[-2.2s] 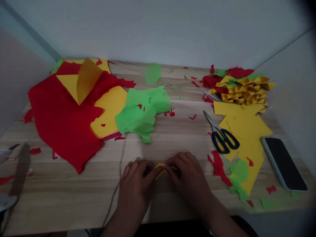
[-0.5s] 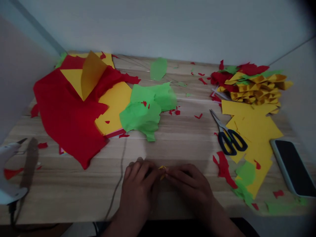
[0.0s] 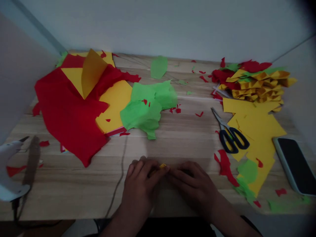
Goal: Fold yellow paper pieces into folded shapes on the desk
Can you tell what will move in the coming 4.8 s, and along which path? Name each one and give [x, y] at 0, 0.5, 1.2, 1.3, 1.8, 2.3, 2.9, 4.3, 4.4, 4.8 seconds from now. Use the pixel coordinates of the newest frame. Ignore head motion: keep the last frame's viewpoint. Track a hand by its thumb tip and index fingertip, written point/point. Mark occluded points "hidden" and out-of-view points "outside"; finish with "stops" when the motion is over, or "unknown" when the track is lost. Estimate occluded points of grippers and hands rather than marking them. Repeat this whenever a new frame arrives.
small folded yellow paper: [162, 167] [161, 168] [159, 169] [166, 171] [162, 173] [166, 172] [167, 172] [162, 166] [161, 164] [153, 163]
left hand: [159, 173]/[168, 167] [161, 179]/[168, 167] [166, 191]/[172, 171] [166, 190]/[173, 173] [163, 191]/[175, 177] [163, 202]/[175, 181] [164, 204]/[176, 181] [160, 179]/[167, 173] [160, 179]/[167, 173] [151, 174]/[164, 169]
right hand: [176, 184]/[165, 175] [176, 184]/[166, 175] [182, 191]/[170, 180] [187, 195]/[174, 185] [180, 183]/[170, 178] [187, 188]/[174, 183] [192, 192]/[181, 185] [175, 172]/[165, 164] [171, 171]/[162, 161] [167, 169]/[157, 161]

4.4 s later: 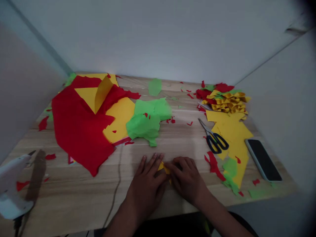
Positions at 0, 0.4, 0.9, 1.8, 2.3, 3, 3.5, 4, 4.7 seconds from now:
small folded yellow paper: [163, 168] [156, 167] [159, 166] [160, 168] [169, 174] [162, 170] [161, 173] stops
left hand: [163, 182]/[169, 176] [156, 178]/[166, 172] [152, 177]/[164, 172] [156, 171]/[157, 163] [163, 167]/[164, 161] [160, 168]/[158, 161] [157, 169]/[158, 161] stops
right hand: [173, 173]/[164, 165] [169, 173]/[160, 165] [168, 173]/[164, 169] [170, 175]/[169, 174] [172, 178]/[164, 170] [171, 173]/[160, 163] [172, 178]/[159, 166] [171, 176]/[159, 162] [170, 176]/[158, 162]

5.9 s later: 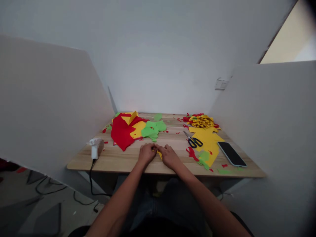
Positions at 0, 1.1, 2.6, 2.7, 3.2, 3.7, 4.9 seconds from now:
left hand: [156, 149]/[156, 149] [157, 150]/[157, 150] [156, 150]/[156, 150] [156, 150]/[156, 150] [155, 149]/[156, 150] [154, 147]/[156, 147] [163, 152]/[165, 149]
right hand: [163, 154]/[156, 145] [168, 157]/[161, 145] [170, 159]/[162, 148] [168, 157]/[160, 146] [168, 158]/[160, 147] [166, 154]/[163, 152] [165, 152]/[165, 151]

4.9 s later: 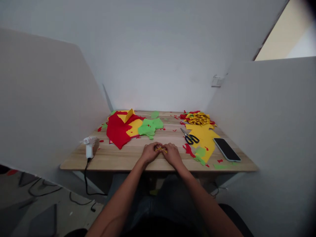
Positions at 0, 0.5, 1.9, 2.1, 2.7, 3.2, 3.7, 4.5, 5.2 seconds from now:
small folded yellow paper: [161, 149] [158, 149] [160, 146] [161, 146] [157, 147] [158, 144] [158, 144] [159, 145] [162, 147]
left hand: [160, 150]/[161, 146] [157, 144]/[157, 147] [157, 145]/[156, 150] [158, 145]/[157, 151] [155, 146]/[153, 139] [153, 142]/[150, 145] [158, 147]/[156, 148] [155, 143]/[156, 146] [152, 143]/[153, 142]
right hand: [162, 150]/[162, 148] [162, 150]/[162, 153] [163, 149]/[161, 151] [160, 151]/[160, 150] [158, 147]/[157, 148] [159, 146]/[158, 149] [165, 143]/[163, 145] [160, 146]/[160, 148] [163, 147]/[165, 139]

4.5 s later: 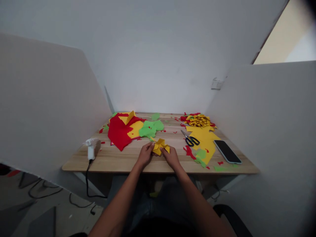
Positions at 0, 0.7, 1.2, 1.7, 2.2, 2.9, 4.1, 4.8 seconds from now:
left hand: [156, 145]/[156, 148] [153, 145]/[153, 144] [155, 146]/[150, 140] [155, 148]/[152, 141] [156, 148]/[153, 141] [159, 150]/[158, 147] [155, 147]/[155, 145] [157, 150]/[160, 149]
right hand: [161, 148]/[160, 150] [164, 149]/[165, 141] [173, 143]/[168, 140] [165, 146]/[164, 146] [163, 147]/[162, 147] [163, 149]/[164, 143] [158, 148]/[159, 148] [159, 148]/[160, 140]

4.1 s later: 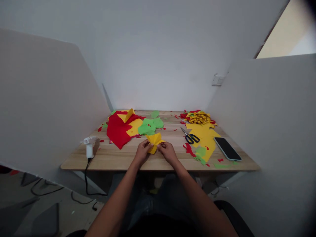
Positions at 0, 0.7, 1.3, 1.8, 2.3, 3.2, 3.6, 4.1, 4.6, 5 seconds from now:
small folded yellow paper: [155, 142] [157, 148] [158, 148] [155, 148] [157, 151] [157, 139] [157, 140] [157, 143] stops
left hand: [155, 145]/[154, 143] [157, 148]/[159, 146] [157, 147]/[156, 147] [153, 144]/[151, 140] [155, 144]/[155, 143] [156, 140]/[155, 136] [154, 140]/[154, 137] stops
right hand: [158, 146]/[158, 145] [159, 146]/[159, 138] [159, 146]/[160, 140] [159, 146]/[159, 142] [159, 148]/[155, 143] [159, 141]/[158, 133] [159, 142]/[158, 135] [160, 141]/[157, 135] stops

